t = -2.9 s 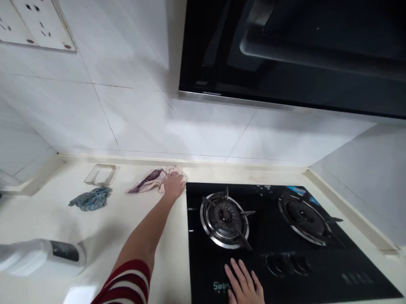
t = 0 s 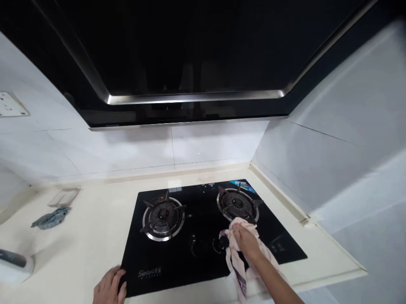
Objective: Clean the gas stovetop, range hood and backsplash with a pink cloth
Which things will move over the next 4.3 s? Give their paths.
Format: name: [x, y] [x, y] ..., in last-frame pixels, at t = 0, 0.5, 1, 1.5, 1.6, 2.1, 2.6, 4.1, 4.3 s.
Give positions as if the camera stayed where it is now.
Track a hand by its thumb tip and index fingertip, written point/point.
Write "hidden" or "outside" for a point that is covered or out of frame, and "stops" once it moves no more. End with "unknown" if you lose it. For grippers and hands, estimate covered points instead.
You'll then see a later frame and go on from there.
pink cloth with purple patch: [244, 251] [218, 223] [201, 216] [204, 211] [210, 217] [189, 239] [185, 243] hidden [211, 213]
right hand: [236, 228]/[231, 230] [196, 222]/[194, 218] [192, 202]/[187, 200] [192, 207]/[190, 206] [199, 218]/[199, 214] [171, 286]/[168, 276] [184, 267]/[183, 263] unknown

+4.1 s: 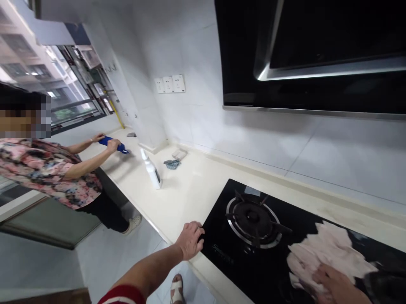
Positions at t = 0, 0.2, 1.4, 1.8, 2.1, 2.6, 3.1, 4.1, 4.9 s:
pink cloth with purple patch: hidden [333, 262] [290, 300] [272, 300] outside outside outside outside outside
left hand: [202, 242]/[206, 234] [201, 242]/[205, 235] [203, 231]/[205, 226] stops

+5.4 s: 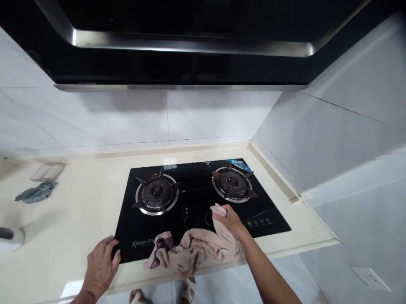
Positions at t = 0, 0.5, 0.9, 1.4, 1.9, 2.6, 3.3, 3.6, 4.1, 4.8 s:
pink cloth with purple patch: [193, 249] [196, 250] [194, 254] [182, 252] [192, 258] [197, 258] [196, 256] [201, 257] [197, 258] [149, 266]
right hand: [216, 214]/[221, 212] [217, 213]/[221, 213] [224, 236]/[220, 232] [200, 230]/[192, 217] [223, 244]/[219, 241] [229, 216]/[228, 215] [220, 212]/[221, 214] [243, 213]/[243, 214] [226, 232]/[228, 220] [168, 258]/[171, 263]

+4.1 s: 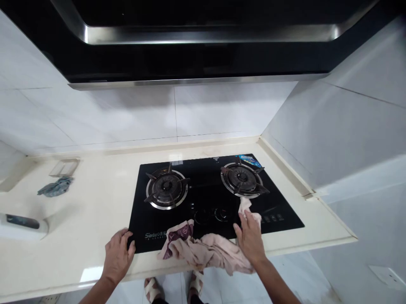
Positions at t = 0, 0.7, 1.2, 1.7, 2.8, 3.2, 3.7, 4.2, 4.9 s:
pink cloth with purple patch: [206, 250] [160, 256] [165, 260] [157, 222] [168, 221] [171, 223] [157, 232] [137, 250] [82, 258]
left hand: [131, 241]/[132, 234] [132, 242]/[132, 233] [158, 258]/[164, 248] [122, 248]/[126, 236] [135, 242]/[139, 236] [138, 258]/[147, 247] [118, 261]/[128, 242] [86, 258]/[92, 243] [79, 272]/[86, 257]
right hand: [234, 226]/[237, 215] [178, 249]/[182, 254] [193, 244]/[196, 242] unknown

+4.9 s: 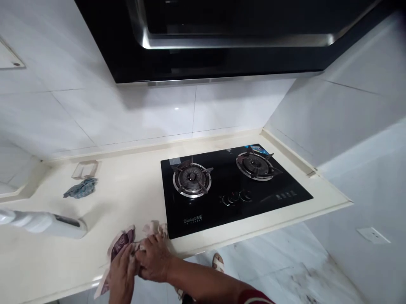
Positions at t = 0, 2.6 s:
pink cloth with purple patch: [130, 247] [160, 232]
right hand: [137, 268]/[139, 256] [175, 232]/[171, 222]

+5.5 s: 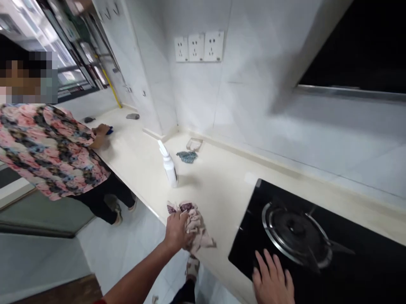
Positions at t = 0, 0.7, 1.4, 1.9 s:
pink cloth with purple patch: [192, 225] [239, 247] [236, 258] [231, 250]
left hand: [191, 237]/[189, 220] [213, 232]/[212, 217] [214, 237]/[221, 230] [199, 223]/[206, 221]
right hand: [257, 277]/[257, 255] [274, 268]/[282, 258] [236, 233]/[237, 228] [255, 211]/[250, 215]

